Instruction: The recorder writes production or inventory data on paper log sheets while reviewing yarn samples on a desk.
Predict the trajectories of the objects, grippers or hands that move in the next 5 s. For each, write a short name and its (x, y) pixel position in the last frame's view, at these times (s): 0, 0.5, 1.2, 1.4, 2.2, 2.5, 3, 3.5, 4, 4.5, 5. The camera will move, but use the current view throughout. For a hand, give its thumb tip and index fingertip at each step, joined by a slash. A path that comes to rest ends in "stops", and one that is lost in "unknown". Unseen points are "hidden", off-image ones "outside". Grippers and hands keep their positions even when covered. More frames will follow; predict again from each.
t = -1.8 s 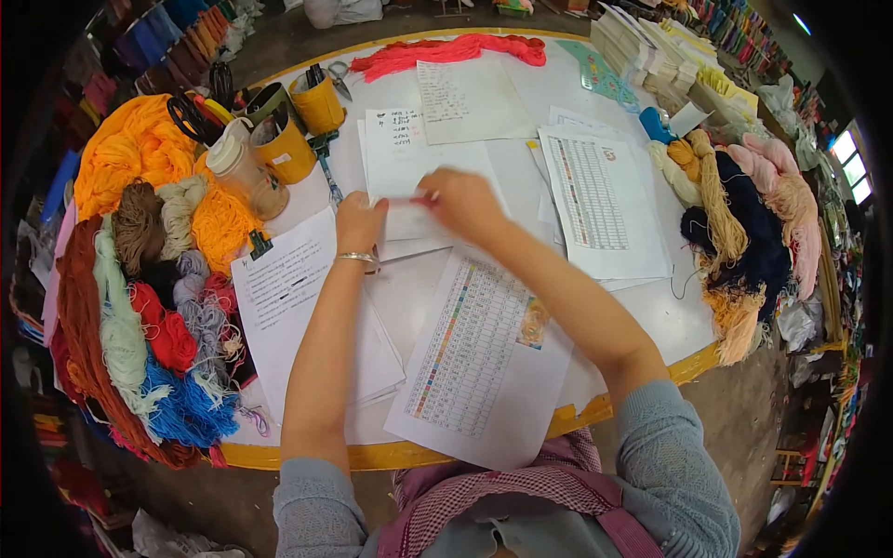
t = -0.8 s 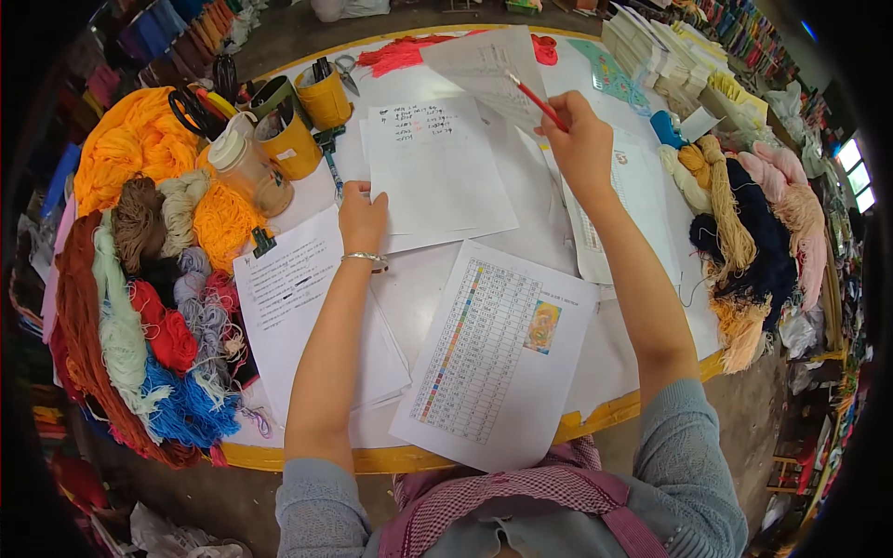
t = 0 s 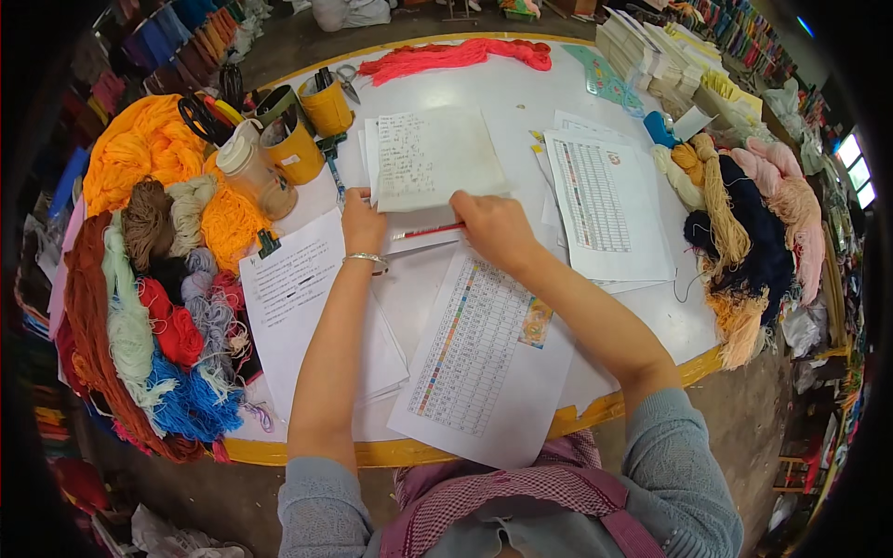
red pencil: (435, 230) (433, 244) (604, 282) (617, 322) (610, 282) (619, 294) (667, 260) (615, 317) (601, 347) (606, 361) (611, 345)
cream sheet with handwritten list: (438, 158) (444, 169) (447, 192) (447, 192) (447, 192) (447, 192) (447, 172) (415, 218) (476, 352) (493, 354) (494, 354)
color chart sheet with yellow picture: (488, 353) (488, 353) (485, 357) (487, 340) (471, 304) (504, 286) (593, 278) stops
left hand: (381, 201)/(367, 194) (384, 196)/(368, 196) (452, 305)/(430, 295) (435, 292)/(419, 293) (401, 270)/(405, 262) (433, 251)/(440, 250) (408, 213)/(386, 212) (358, 260)/(353, 264) (417, 380)/(414, 368) (425, 398)/(440, 370) (436, 405)/(463, 378)
right hand: (467, 216)/(469, 212) (472, 234)/(469, 223) (568, 283)/(569, 280) (586, 293)/(584, 281) (580, 246)/(580, 235) (577, 271)/(570, 258) (649, 244)/(654, 229) (595, 300)/(600, 273) (559, 340)/(568, 294) (567, 353)/(573, 312) (565, 306)/(557, 287)

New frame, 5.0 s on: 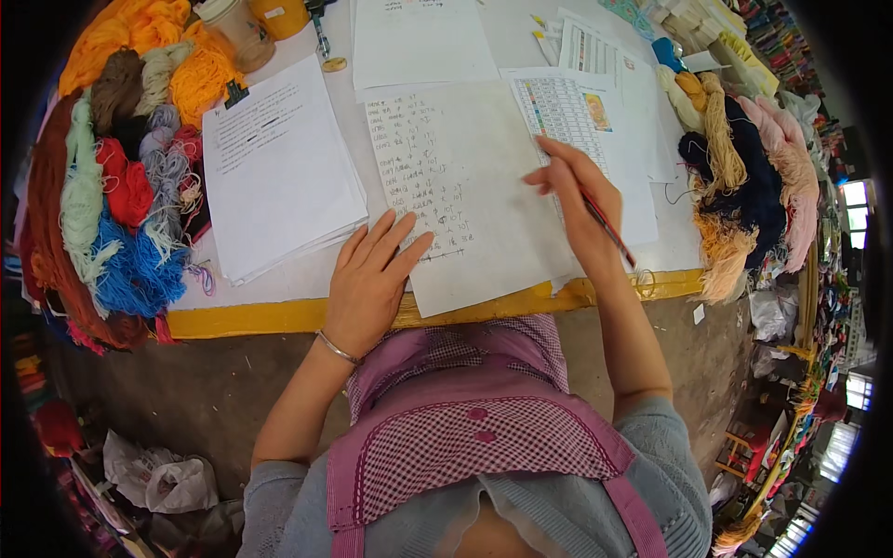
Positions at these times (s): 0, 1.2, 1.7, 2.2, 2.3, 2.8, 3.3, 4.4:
red pencil: (600, 220) (517, 119) (614, 209) (627, 215) (626, 214) (625, 216) (631, 215) (639, 233)
cream sheet with handwritten list: (469, 195) (465, 197) (465, 197) (467, 194) (459, 192) (409, 93) (441, 42) (438, 41)
left hand: (395, 267)/(429, 236) (394, 274)/(429, 242) (389, 260)/(395, 233) (400, 242)/(380, 243) (380, 236)/(369, 237) (316, 146)/(314, 145) (364, 73)/(361, 72) (377, 59)/(372, 58)
right hand: (553, 166)/(546, 146) (466, 129)/(467, 135) (583, 169)/(578, 157) (601, 205)/(646, 176) (600, 204)/(647, 176) (601, 210)/(648, 185) (606, 212)/(656, 189) (646, 204)/(658, 207)

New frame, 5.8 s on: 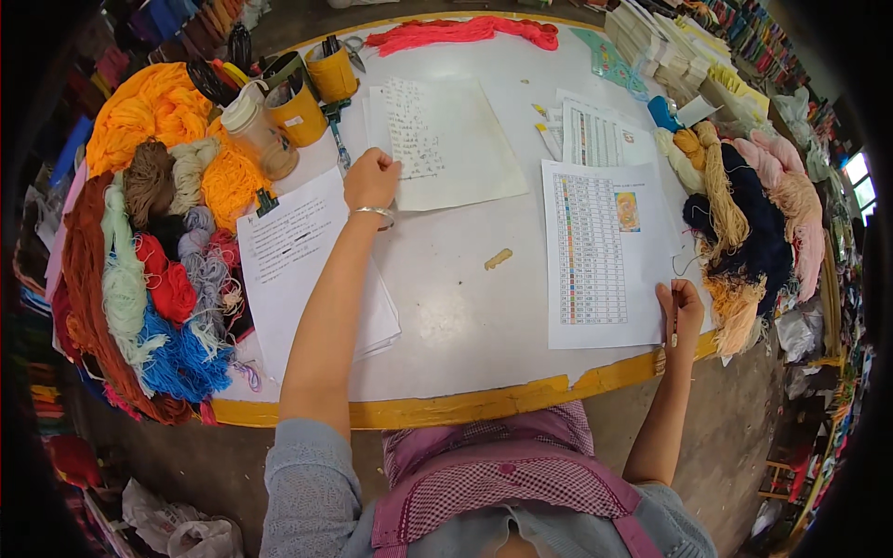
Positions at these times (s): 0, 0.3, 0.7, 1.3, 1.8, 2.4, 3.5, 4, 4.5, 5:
red pencil: (674, 318) (672, 313) (664, 312) (700, 323) (618, 296) (556, 203) (633, 242) (663, 241) (655, 237) (624, 240)
color chart sheet with yellow picture: (604, 254) (606, 254) (603, 255) (627, 248) (497, 302) stops
printed chart sheet with small round picture: (614, 148) (614, 148) (614, 148) (614, 148) (614, 148) (623, 176) (622, 173) (660, 160) (649, 164) (634, 189)
chart sheet with red picture and yellow tab: hidden hidden hidden hidden hidden hidden (598, 203) (598, 195) (407, 166) (247, 294)
left hand: (397, 166)/(386, 169) (378, 167)/(374, 164) (386, 175)/(382, 170) (394, 169)/(391, 167) (376, 158)/(373, 149) (492, 172)/(498, 170) (573, 175)/(553, 153) (551, 158)/(539, 157) (333, 148)/(331, 146) (253, 217)/(250, 205)
right hand: (661, 285)/(665, 289) (659, 284)/(664, 288) (657, 286)/(664, 289) (673, 294)/(673, 294) (602, 262)/(610, 266) (564, 191)/(580, 183) (632, 214)/(638, 213) (667, 205)/(671, 210) (657, 208)/(660, 211) (602, 210)/(626, 202)

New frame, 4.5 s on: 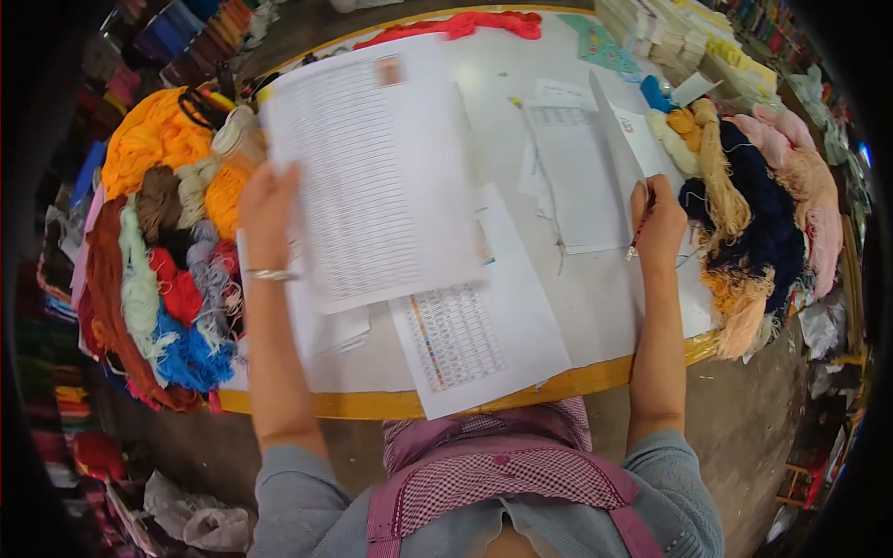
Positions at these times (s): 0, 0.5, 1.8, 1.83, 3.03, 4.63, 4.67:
red pencil: (640, 226) (598, 232) (617, 234) (623, 242) (569, 338) (495, 366) (495, 367)
cream sheet with handwritten list: (465, 139) (465, 139) (405, 249) (411, 262) (486, 332) (484, 322) (484, 322)
printed chart sheet with small round picture: (625, 146) (611, 176) stops
chart sheet with red picture and yellow tab: (374, 174) (243, 301) (246, 308) stops
left hand: (298, 167)/(299, 164) (245, 232)/(243, 221) (360, 295)/(359, 279) (368, 304)/(365, 286) (447, 411)/(460, 371) (442, 404)/(459, 382) (442, 405)/(459, 381)
right hand: (641, 194)/(644, 197) (572, 202)/(597, 190) (604, 213)/(608, 201) (598, 214)/(598, 201) (528, 324)/(526, 319) (452, 349)/(453, 344) (452, 350)/(453, 345)

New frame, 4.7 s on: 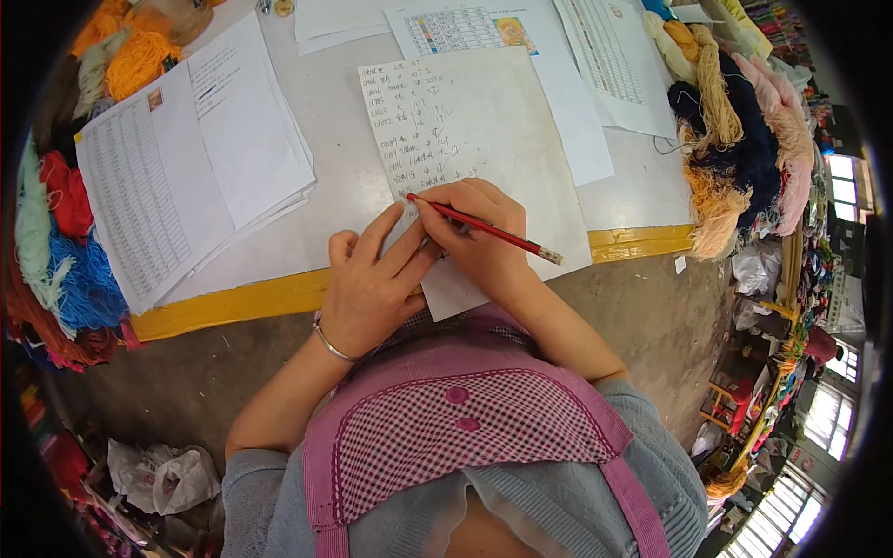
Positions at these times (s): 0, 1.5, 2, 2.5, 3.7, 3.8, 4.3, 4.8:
red pencil: (484, 227) (614, 201) (572, 198) (583, 146) (651, 151) (670, 163) (646, 123) (524, 48)
cream sheet with handwritten list: (472, 170) (474, 176) (472, 176) (439, 173) outside outside stops
color chart sheet with yellow picture: (505, 77) (505, 77) (505, 77) (512, 89) (554, 85) (570, 88) (515, 51) (443, 26)
left hand: (408, 280)/(433, 247) (410, 292)/(435, 231) (417, 227)/(390, 178) (350, 200)/(353, 183) outside outside (112, 225)/(90, 222) (138, 230)/(114, 248)
right hand: (427, 205)/(430, 198) (575, 158)/(572, 147) (554, 165)/(573, 145) (578, 147)/(598, 145) (619, 155)/(622, 158) (631, 159)/(632, 161) (611, 123)/(613, 132) (521, 58)/(532, 57)

